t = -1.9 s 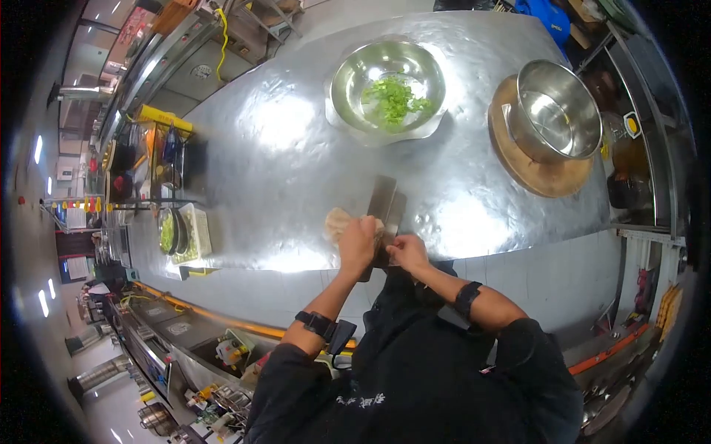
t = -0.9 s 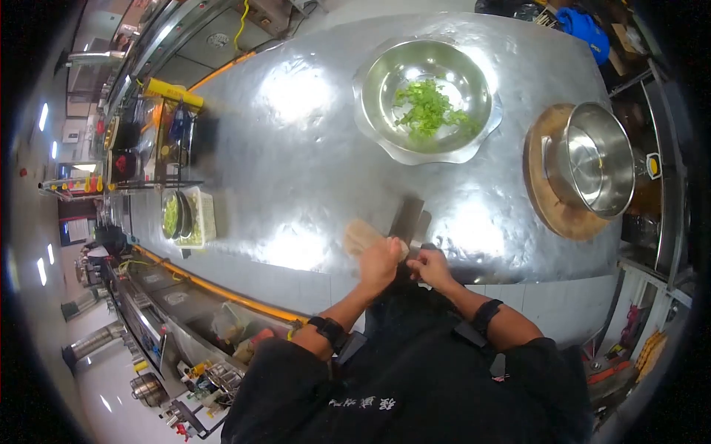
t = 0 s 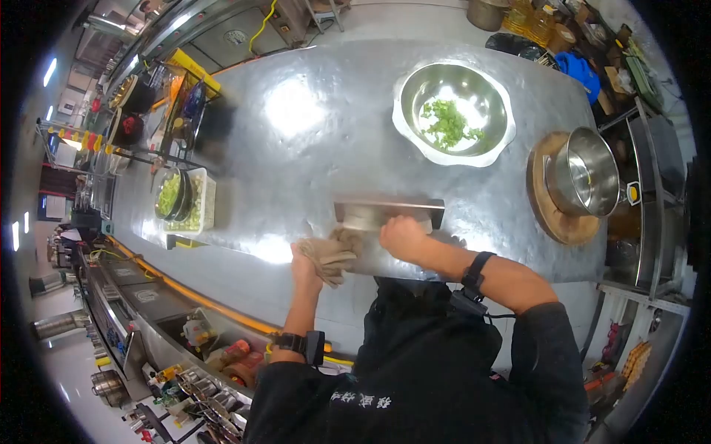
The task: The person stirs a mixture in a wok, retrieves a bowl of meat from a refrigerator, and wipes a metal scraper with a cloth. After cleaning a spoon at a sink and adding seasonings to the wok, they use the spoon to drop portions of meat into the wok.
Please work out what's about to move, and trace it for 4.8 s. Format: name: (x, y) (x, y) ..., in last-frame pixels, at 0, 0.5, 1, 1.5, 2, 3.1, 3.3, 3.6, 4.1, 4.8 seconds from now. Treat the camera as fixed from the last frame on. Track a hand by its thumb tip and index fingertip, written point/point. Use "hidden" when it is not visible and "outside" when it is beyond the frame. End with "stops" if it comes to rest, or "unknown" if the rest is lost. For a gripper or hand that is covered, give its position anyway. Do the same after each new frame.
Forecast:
beige cloth: (331, 255) (327, 270) (275, 267) (384, 259) (380, 258) (374, 235) (374, 231) stops
long metal scraper tray: (389, 213) (385, 233) (385, 233) (381, 230) (377, 226) (378, 220) (376, 218) stops
left hand: (292, 242)/(314, 237) (302, 254)/(309, 250) (245, 266)/(245, 251) (342, 262)/(343, 254) (364, 252)/(361, 242) (367, 228)/(360, 236) (367, 226)/(360, 238) (367, 223)/(360, 232) (369, 239)/(357, 224) (364, 239)/(360, 227)
right hand: (392, 241)/(395, 237) (388, 290)/(390, 285) (407, 270)/(406, 265) (431, 246)/(425, 231) (398, 249)/(397, 233) (378, 222)/(396, 231) (376, 216)/(395, 228) (374, 212)/(393, 224) (377, 219)/(386, 207) (389, 219)/(392, 217)

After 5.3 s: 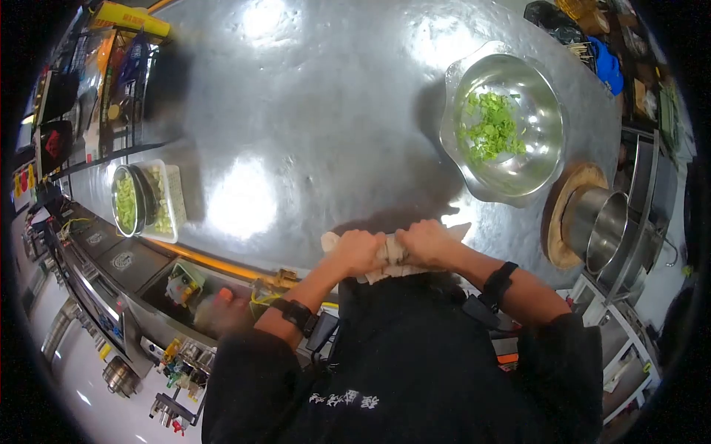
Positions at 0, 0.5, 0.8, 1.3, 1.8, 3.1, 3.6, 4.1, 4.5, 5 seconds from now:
beige cloth: (391, 254) (393, 253) (388, 255) (395, 258) (394, 263) (392, 250) (393, 253) (392, 259) (392, 268) (403, 285)
left hand: (383, 267)/(378, 250) (386, 263)/(377, 244) (360, 268)/(367, 240) (383, 275)/(382, 248) (390, 268)/(375, 246) (395, 252)/(374, 238) (394, 260)/(375, 246) (393, 259)/(374, 244) (393, 268)/(374, 250) (388, 276)/(387, 266)
right hand: (408, 251)/(410, 242) (408, 261)/(408, 244) (406, 261)/(404, 236) (407, 273)/(406, 234) (420, 268)/(403, 246) (419, 259)/(399, 230) (418, 264)/(400, 237) (414, 267)/(396, 239) (416, 276)/(397, 252) (425, 299)/(422, 284)

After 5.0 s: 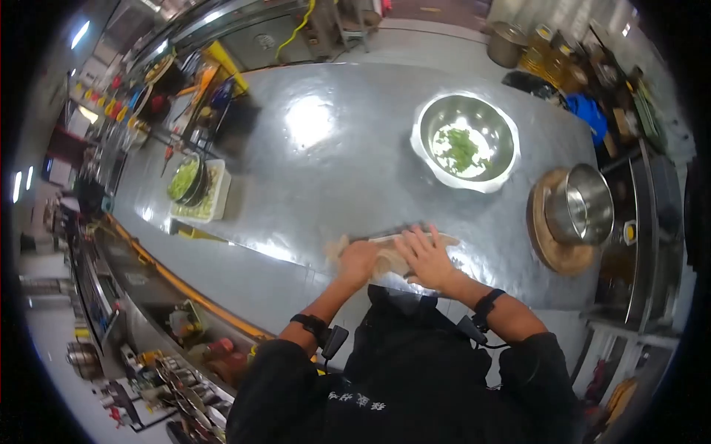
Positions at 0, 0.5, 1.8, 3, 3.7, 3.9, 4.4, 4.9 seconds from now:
beige cloth: (389, 255) (318, 218) (303, 210) hidden hidden hidden hidden hidden
long metal scraper tray: (383, 236) (400, 249) (393, 246) (518, 442) outside outside outside outside
left hand: (377, 251)/(377, 243) (268, 208)/(289, 193) (301, 225)/(290, 210) (519, 429)/(525, 427) outside outside outside outside
right hand: (411, 272)/(402, 237) (451, 280)/(455, 264) (430, 261)/(433, 254) outside outside outside outside outside

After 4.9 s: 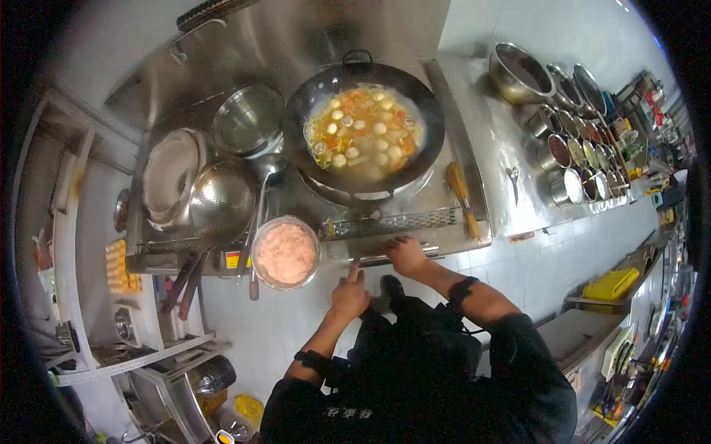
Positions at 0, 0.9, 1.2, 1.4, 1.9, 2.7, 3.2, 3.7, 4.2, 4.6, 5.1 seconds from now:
long steel ladle: (260, 216) (260, 216) (260, 216) (260, 216) (266, 223) (226, 200) (161, 192) (418, 75) (558, 138) (571, 138) (576, 157)
left hand: (366, 294)/(360, 272) (387, 214)/(386, 205) (392, 205)/(391, 203) (384, 208)/(384, 200) (259, 298)/(247, 284) (228, 283)/(227, 273) (247, 278)/(237, 268) (504, 235)/(489, 218) (574, 195)/(571, 186) (597, 191)/(592, 183) (608, 208)/(603, 204)
right hand: (388, 255)/(387, 253) (439, 267)/(437, 262) (451, 282)/(449, 282) (428, 282)/(423, 278) (365, 309)/(363, 306) (382, 334)/(382, 329) (439, 293)/(440, 285) (503, 274)/(501, 275) (604, 215)/(603, 216) (619, 179)/(619, 176) (586, 159)/(584, 156)

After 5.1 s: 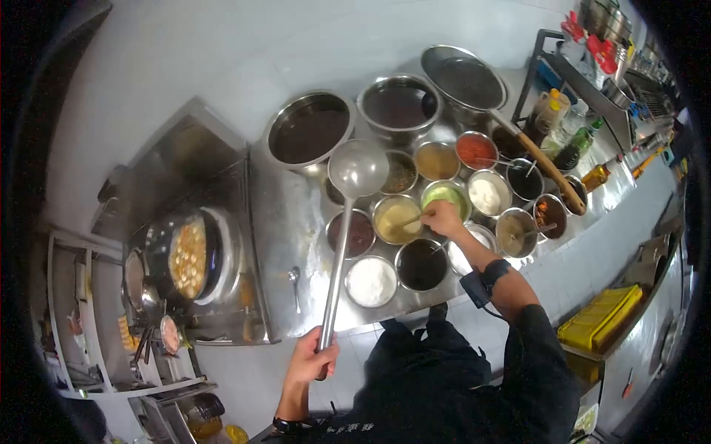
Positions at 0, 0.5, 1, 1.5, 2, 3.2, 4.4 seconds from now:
long steel ladle: (341, 250) (341, 246) (374, 257) (405, 239) (401, 241) (403, 247) (417, 258)
small metal seasoning spoon: (409, 223) (401, 220) hidden hidden hidden hidden (435, 223)
left hand: (337, 347)/(334, 339) (330, 340)/(327, 336) (340, 342)/(340, 336) (371, 314)/(366, 303) (369, 321)/(362, 312) (373, 324)/(379, 314) (375, 336)/(378, 324)
right hand: (421, 220)/(426, 213) (426, 202)/(424, 206) (476, 180)/(479, 181) (494, 177)/(493, 178) (484, 183)/(483, 184) (522, 201)/(519, 204) (503, 241)/(500, 241)

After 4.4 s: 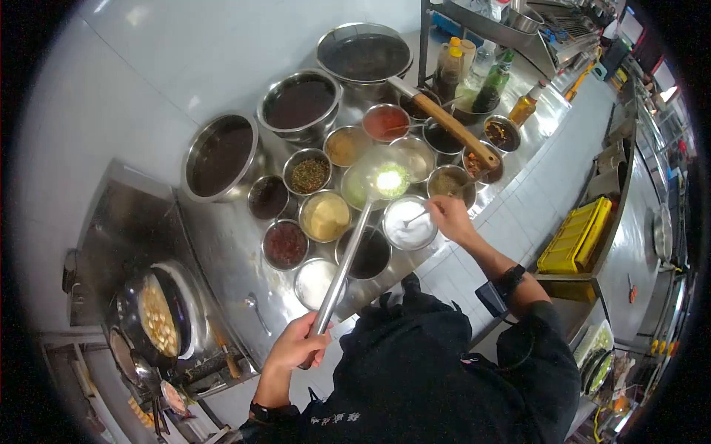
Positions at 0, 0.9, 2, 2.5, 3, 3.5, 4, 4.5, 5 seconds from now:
long steel ladle: (351, 250) (330, 228) (345, 209) (331, 217) (285, 222) (284, 222) (184, 355) (164, 351) (162, 331)
left hand: (331, 340)/(331, 327) (321, 325)/(320, 315) (343, 296)/(339, 287) (327, 300)/(327, 290) (295, 315)/(293, 303) (311, 315)/(309, 302) (239, 394)/(242, 383) (267, 396)/(258, 393) (277, 374)/(267, 366)
right hand: (435, 204)/(432, 205) (493, 138)/(491, 138) (451, 145)/(445, 147) (413, 175)/(406, 179) (455, 141)/(462, 117) (443, 160)/(444, 145) (225, 385)/(227, 383) (188, 363)/(191, 361) (186, 342)/(185, 337)

